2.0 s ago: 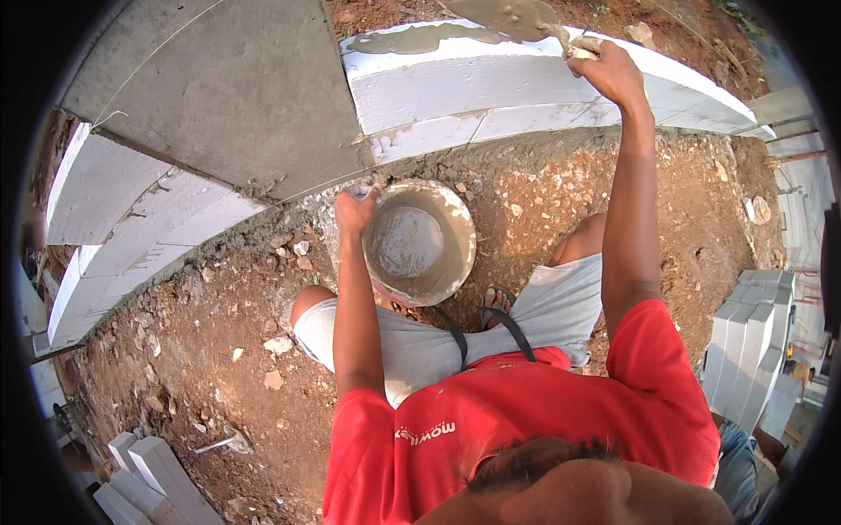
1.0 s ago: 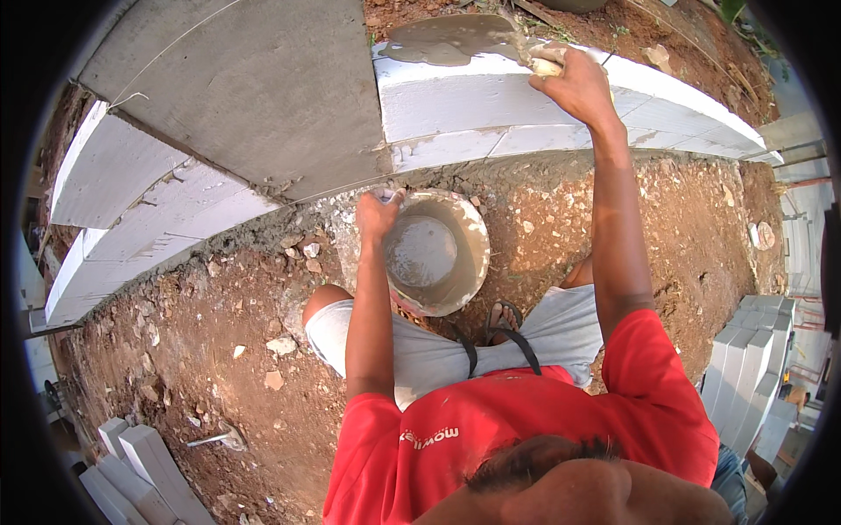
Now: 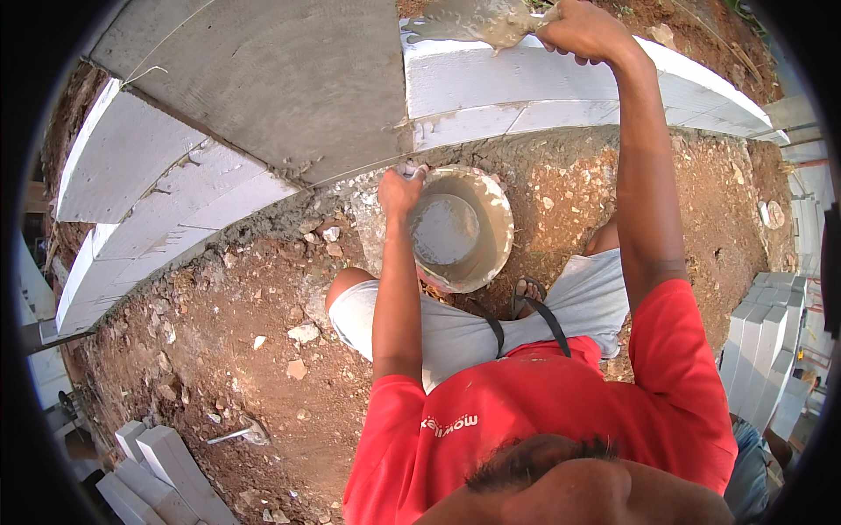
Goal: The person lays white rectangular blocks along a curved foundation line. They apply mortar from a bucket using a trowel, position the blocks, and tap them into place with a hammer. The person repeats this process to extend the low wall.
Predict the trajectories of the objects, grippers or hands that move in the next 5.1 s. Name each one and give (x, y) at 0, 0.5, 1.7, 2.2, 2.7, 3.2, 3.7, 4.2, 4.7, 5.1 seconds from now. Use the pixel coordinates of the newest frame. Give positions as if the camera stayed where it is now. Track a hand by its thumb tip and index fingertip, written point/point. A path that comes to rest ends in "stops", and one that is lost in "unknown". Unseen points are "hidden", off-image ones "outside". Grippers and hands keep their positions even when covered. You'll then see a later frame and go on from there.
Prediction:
mortar trowel with wooden handle: (506, 22) (536, 28) (580, 41) (559, 33) (511, 29) (444, 31) (422, 38) (546, 13) (519, 71) (476, 86)
left hand: (425, 171)/(407, 177) (427, 172)/(417, 178) (431, 169)/(420, 175) (433, 170)/(420, 176) (435, 170)/(422, 175) (433, 167)/(420, 173) (441, 165)/(425, 168) (435, 167)/(421, 173) stops
right hand: (553, 36)/(567, 51) (579, 50)/(576, 35) (601, 74)/(607, 52) (597, 49)/(605, 27) outside outside outside (558, 15)/outside (540, 105)/(554, 85) (499, 115)/(515, 99)

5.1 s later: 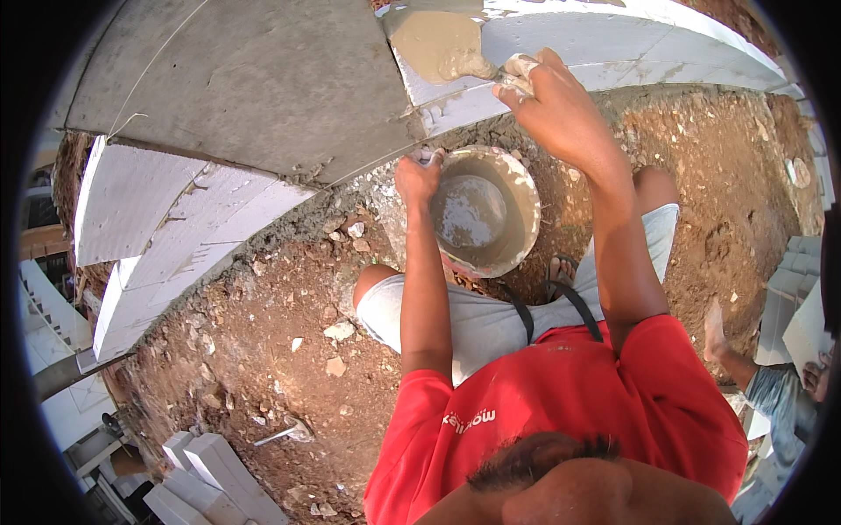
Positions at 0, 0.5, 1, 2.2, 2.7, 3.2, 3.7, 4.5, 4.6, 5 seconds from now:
mortar trowel with wooden handle: (470, 62) (435, 48) (423, 14) (559, 112) (484, 234) stops
mortar bucket: (480, 211) (481, 207) (477, 209) (468, 209) (460, 209) (453, 209) (471, 204) stops
white rectangular block: (808, 335) (808, 335) (808, 335) (808, 335) (808, 335) (703, 242) (699, 218) (656, 173) (632, 170) (620, 171)
left hand: (441, 153)/(428, 160) (444, 152)/(429, 159) (440, 155)/(427, 161) (421, 152)/(412, 160) (404, 153)/(402, 163) (382, 155)/(381, 155) (388, 160)/(386, 170) (640, 211)/(594, 238) (614, 201)/(575, 237) (608, 184)/(569, 215)
right hand: (498, 90)/(514, 70) (456, 61)/(468, 42) (441, 30)/(457, 25) (566, 137)/(567, 154) (564, 168)/(564, 157) (693, 283)/(694, 303) (674, 254)/(702, 279) (679, 169)/(666, 193) (654, 158)/(647, 184) (687, 176)/(673, 203)

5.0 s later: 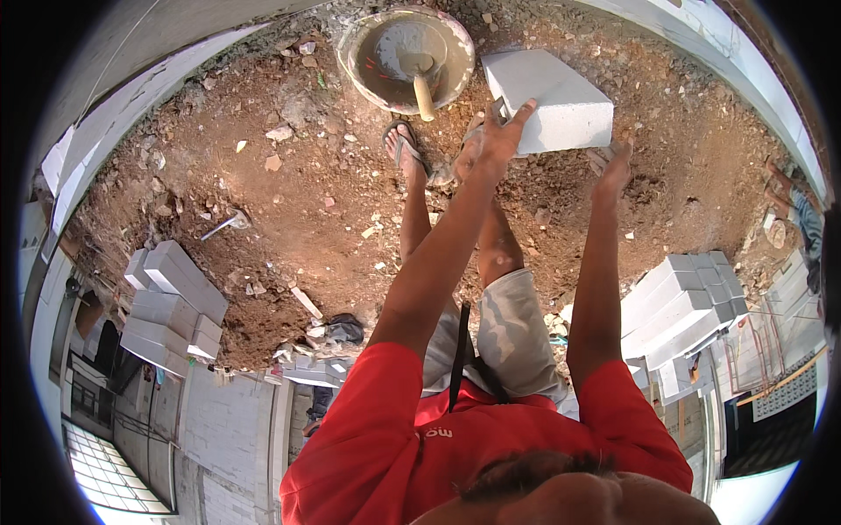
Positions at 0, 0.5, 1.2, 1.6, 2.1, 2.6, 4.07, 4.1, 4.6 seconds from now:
mortar trowel with wooden handle: (420, 81) (420, 81) (420, 81) (431, 73) (456, 85) (434, 93) (541, 180) (536, 177) (421, 151)
mortar bucket: (410, 60) (410, 60) (410, 60) (420, 71) (433, 75) (420, 75) (411, 58) stops
white rectangular block: (549, 102) (551, 122) (546, 111) stops
left hand: (533, 104)/(496, 100) (536, 143)/(497, 105) (430, 111)/(431, 106) (372, 75)/(365, 57) (387, 66)/(385, 49) (358, 64)/(354, 58) (435, 160)/(436, 156) (453, 149)/(453, 147) (456, 87)/(456, 78)
right hand: (627, 137)/(607, 140) (492, 147)/(481, 144) (474, 138)/(472, 143) (419, 87)/(444, 83) (459, 104)/(476, 98) (450, 121)/(449, 120) (506, 179)/(524, 176) (501, 177)/(521, 175) (414, 175)/(432, 169)

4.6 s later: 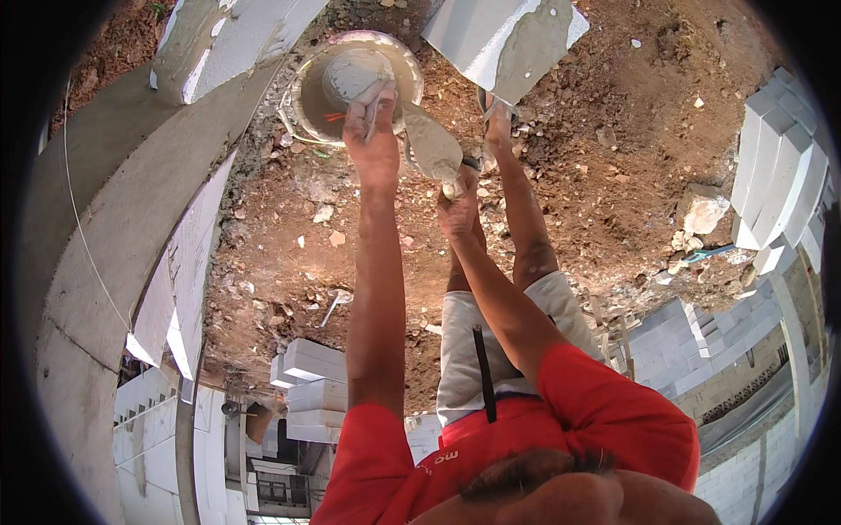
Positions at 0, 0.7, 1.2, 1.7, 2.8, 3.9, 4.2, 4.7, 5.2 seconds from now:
mortar trowel with wooden handle: (438, 155) (394, 90) stops
white rectangular block: (506, 42) (506, 42) (496, 32) (581, 22) hidden hidden hidden hidden hidden
left hand: (383, 92)/(382, 82) (492, 115)/(436, 84) (500, 75)/(440, 51) (582, 71)/outside unknown
right hand: (444, 182)/(460, 164) (614, 66)/(613, 40) (531, 23)/outside (630, 41)/(613, 3) unknown

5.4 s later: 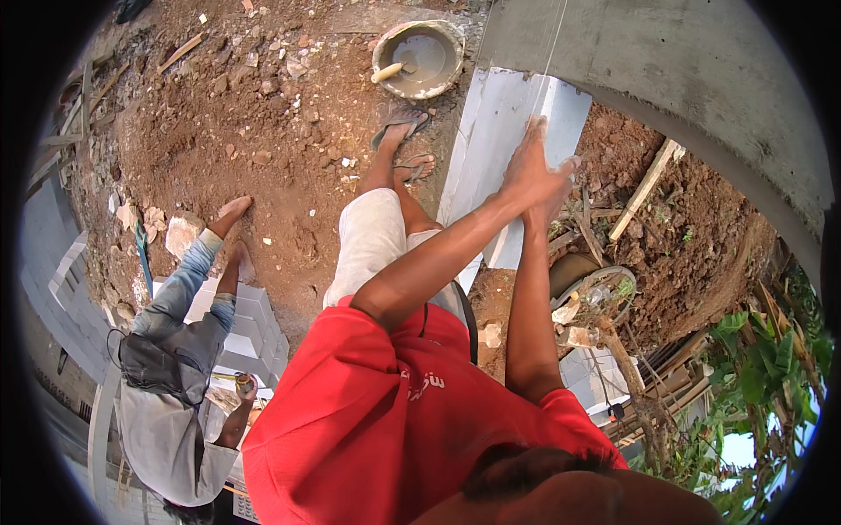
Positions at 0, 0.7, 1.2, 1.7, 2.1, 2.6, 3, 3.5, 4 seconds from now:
white rectangular block: (541, 151) (542, 165) (536, 167) (541, 163) (539, 169) (530, 188) (530, 179) (530, 152) (536, 156)
left hand: (575, 160)/(545, 125) (470, 83)/(455, 82) (501, 124)/(489, 121) (506, 121)/(494, 118) (511, 145)/(489, 144) unknown
right hand: (523, 164)/(563, 169) (518, 181)/(576, 183) (503, 187)/(565, 181) (506, 183)/(567, 182) (494, 215)/(565, 204) (492, 239)/(548, 227) (481, 245)/(528, 225) (484, 226)/(543, 227) (542, 196)/(559, 219)

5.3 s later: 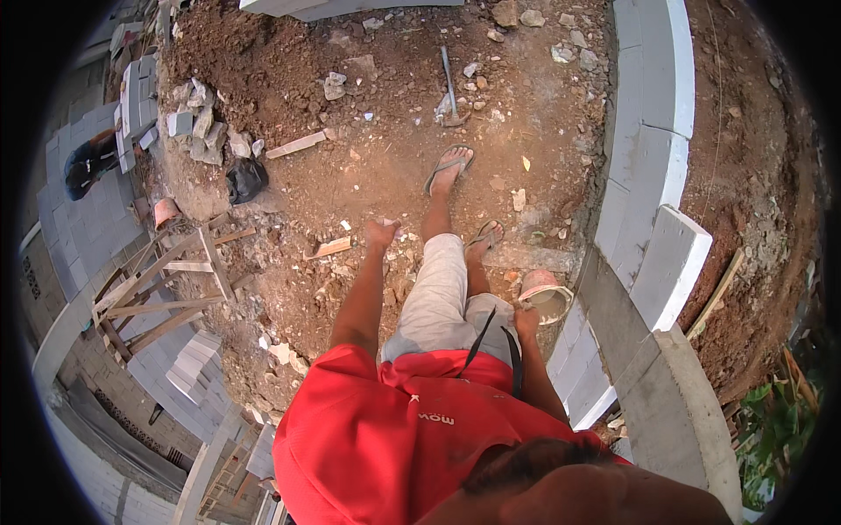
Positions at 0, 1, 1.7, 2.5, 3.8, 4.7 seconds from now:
white rectangular block: (587, 390) (587, 390) (587, 390) (595, 380) stops
metal hammer: (449, 89) (420, 114) (452, 358) (546, 420) (594, 393) (591, 420)
left hand: (404, 223)/(393, 231) (426, 105)/(427, 105) (467, 384)/(483, 380) (603, 376)/(595, 347) (608, 366)/(607, 350) (605, 387)/(612, 378)
right hand: (514, 308)/(514, 315) (408, 299)/(409, 304) (479, 335)/(475, 329) (536, 416)/(534, 415) (582, 404)/(573, 401) (579, 434)/(575, 427)

